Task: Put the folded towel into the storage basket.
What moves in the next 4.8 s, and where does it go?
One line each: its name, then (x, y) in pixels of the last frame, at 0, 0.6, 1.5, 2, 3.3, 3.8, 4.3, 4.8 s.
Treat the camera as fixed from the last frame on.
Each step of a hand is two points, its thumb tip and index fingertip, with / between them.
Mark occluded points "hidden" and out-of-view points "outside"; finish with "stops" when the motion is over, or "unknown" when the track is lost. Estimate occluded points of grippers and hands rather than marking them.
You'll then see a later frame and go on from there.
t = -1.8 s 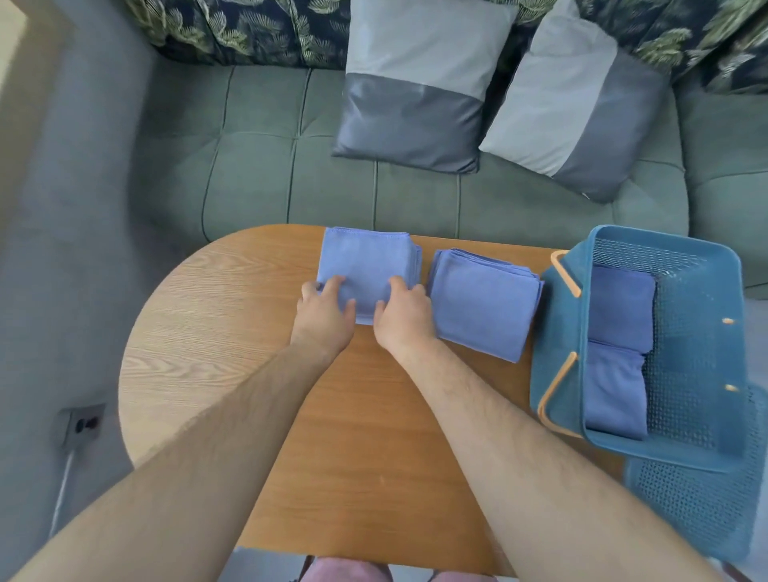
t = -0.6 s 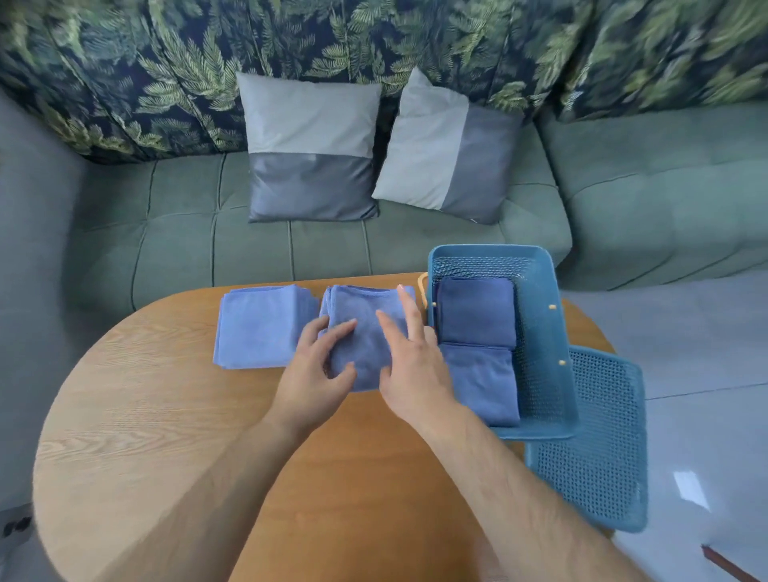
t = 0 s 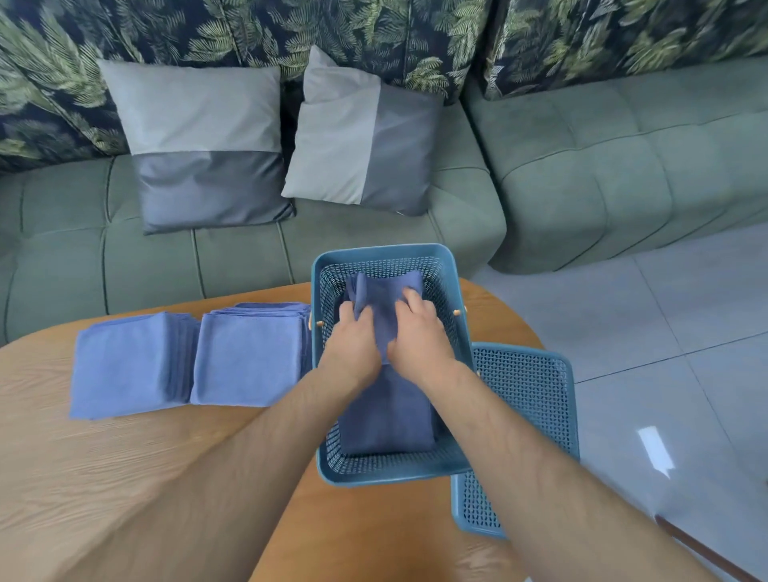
folded blue towel: (248, 356) (248, 356) (248, 356) (247, 357) (384, 404) (390, 407) (384, 414) (384, 414)
left hand: (366, 346)/(367, 328) (366, 314)/(359, 287) (241, 386)/(222, 351) (213, 387)/(226, 361) (359, 436)/(359, 398) (368, 416)/(366, 375) (347, 404)/(348, 357) (144, 413)/(132, 377)
right hand: (399, 339)/(400, 310) (392, 335)/(395, 293) (264, 393)/(274, 349) (279, 394)/(283, 358) (409, 425)/(410, 383) (402, 418)/(384, 378) (373, 404)/(365, 351) (178, 411)/(160, 365)

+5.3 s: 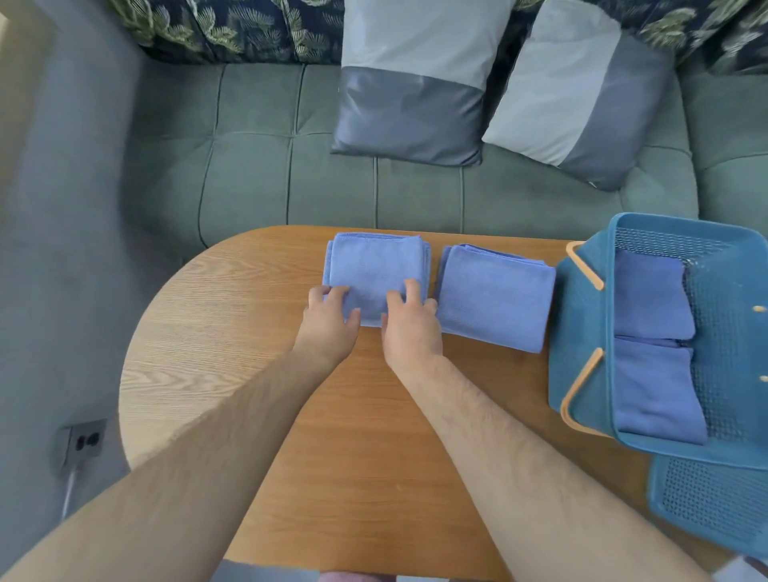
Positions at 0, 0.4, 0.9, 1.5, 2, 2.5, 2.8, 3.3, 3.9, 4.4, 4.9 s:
folded blue towel: (376, 276) (375, 280) (434, 299) (696, 283) (653, 293) (621, 291) (654, 294) stops
folded blue towel: (496, 299) (496, 299) (496, 299) (496, 299) (496, 299) (496, 299) (496, 299) (496, 299) (498, 298) (502, 308) (680, 359)
left hand: (356, 313)/(345, 291) (350, 311)/(355, 288) (411, 337)/(419, 291) (676, 313)/(675, 276) (617, 311)/(623, 280) (616, 309)/(607, 263) (631, 312)/(646, 266) (509, 333)/(495, 291) (472, 310)/(463, 289) (476, 323)/(481, 289) (663, 388)/(655, 342)
right hand: (393, 319)/(393, 297) (392, 317)/(391, 300) (457, 335)/(464, 284) (711, 332)/(721, 284) (693, 313)/(693, 274) (620, 318)/(629, 270) (654, 333)/(661, 266) (527, 329)/(519, 302) (519, 339)/(520, 320) (518, 342)/(526, 302) (698, 399)/(703, 347)

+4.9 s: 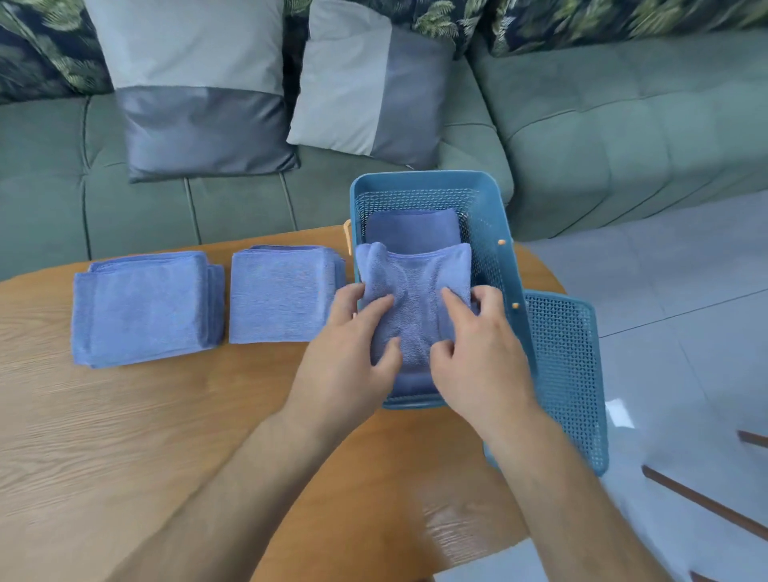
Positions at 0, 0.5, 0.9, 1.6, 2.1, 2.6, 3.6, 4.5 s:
folded blue towel: (413, 306) (444, 337) (429, 341) (439, 340) stops
folded blue towel: (143, 308) (143, 308) (143, 308) (143, 308) (143, 308) (146, 315) (419, 246) (413, 248)
left hand: (398, 340)/(390, 295) (420, 358)/(418, 329) (415, 368)/(405, 311) (296, 320)/(283, 275) (138, 333)/(103, 305) (97, 346)/(103, 316) (390, 272)/(389, 234) (404, 274)/(399, 228)
right hand: (445, 342)/(446, 289) (459, 356)/(454, 311) (430, 375)/(427, 306) (306, 305)/(296, 269) (161, 333)/(174, 306) (169, 328)/(164, 301) (439, 280)/(449, 232) (410, 272)/(417, 232)

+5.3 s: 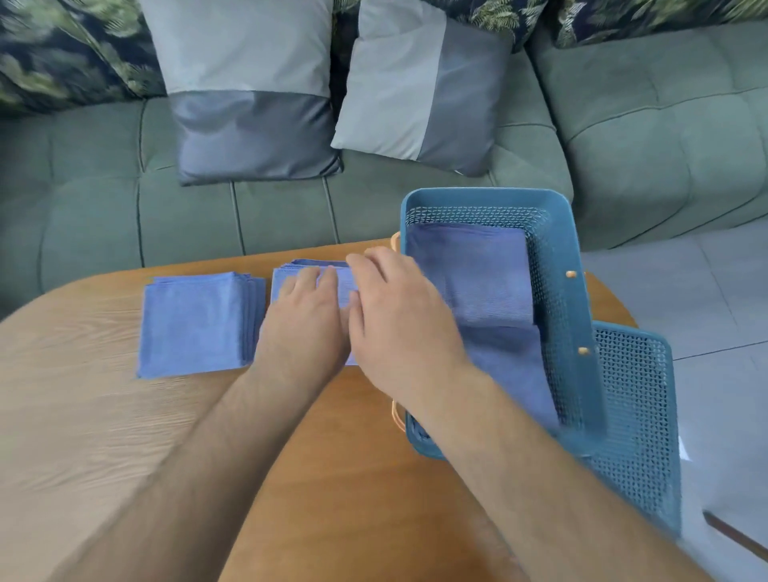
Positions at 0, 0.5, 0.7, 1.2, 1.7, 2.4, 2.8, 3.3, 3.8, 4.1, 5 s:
folded blue towel: (324, 286) (324, 286) (317, 312) (282, 335) (446, 361) (475, 375) (468, 375) (485, 385) stops
left hand: (341, 303)/(336, 285) (300, 341)/(279, 311) (287, 332)/(279, 308) (252, 354)/(259, 312) (408, 396)/(406, 340) (459, 410)/(460, 331) (452, 412)/(458, 336) (402, 355)/(396, 327) (193, 358)/(168, 321) (177, 357)/(161, 326) (164, 365)/(163, 313)
right hand: (360, 297)/(351, 267) (323, 340)/(343, 312) (328, 335)/(343, 314) (307, 355)/(306, 300) (469, 390)/(478, 323) (485, 400)/(478, 331) (470, 417)/(467, 333) (432, 366)/(419, 331) (219, 368)/(217, 339) (212, 366)/(216, 345) (225, 346)/(228, 296)

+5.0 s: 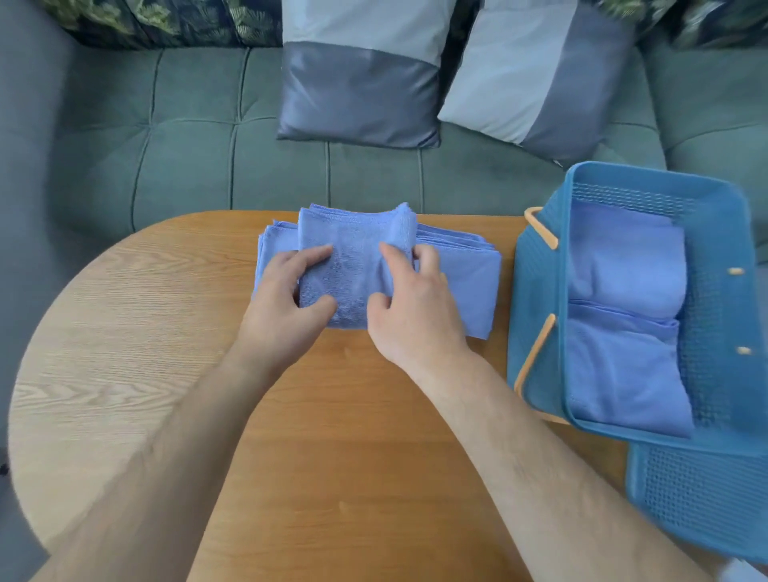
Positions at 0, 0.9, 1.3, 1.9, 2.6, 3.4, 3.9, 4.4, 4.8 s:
folded blue towel: (355, 266) (626, 251) (610, 249) (628, 250) stops
folded blue towel: (462, 286) (462, 286) (462, 286) (462, 286) (462, 286) (436, 299) (591, 313) (650, 363) (624, 362)
left hand: (326, 298)/(330, 247) (602, 276)/(599, 247) (588, 285)/(591, 220) (600, 267)/(609, 244) (416, 313)/(406, 292) (399, 316)/(420, 287) (552, 348)/(557, 294) (607, 411)/(602, 357) (576, 380)/(615, 315)
right hand: (384, 290)/(388, 241) (634, 271)/(661, 251) (607, 261)/(617, 221) (664, 259)/(661, 224) (439, 315)/(461, 291) (451, 334)/(452, 283) (596, 348)/(632, 274) (655, 404)/(690, 339) (615, 409)/(627, 317)

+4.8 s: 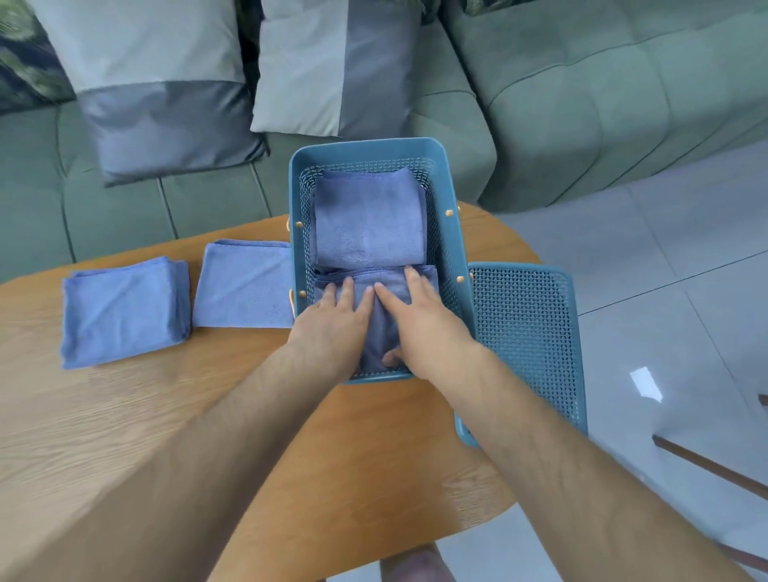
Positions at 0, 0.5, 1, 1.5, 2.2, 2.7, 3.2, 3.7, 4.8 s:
folded blue towel: (120, 312) (120, 312) (120, 312) (120, 312) (119, 331) (155, 291) (363, 203) (368, 212) (344, 203)
left hand: (350, 343)/(369, 276) (358, 352)/(371, 283) (189, 345)/(178, 313) (98, 355)/(93, 332) (79, 362)/(82, 348) (120, 324)/(113, 286) (346, 228)/(331, 196) (351, 225)/(339, 191) (225, 279)/(228, 265)
right hand: (383, 358)/(378, 275) (382, 355)/(381, 280) (196, 335)/(185, 311) (147, 344)/(152, 332) (139, 348)/(141, 310) (208, 308)/(178, 242) (395, 222)/(388, 169) (363, 220)/(367, 183) (208, 279)/(206, 258)

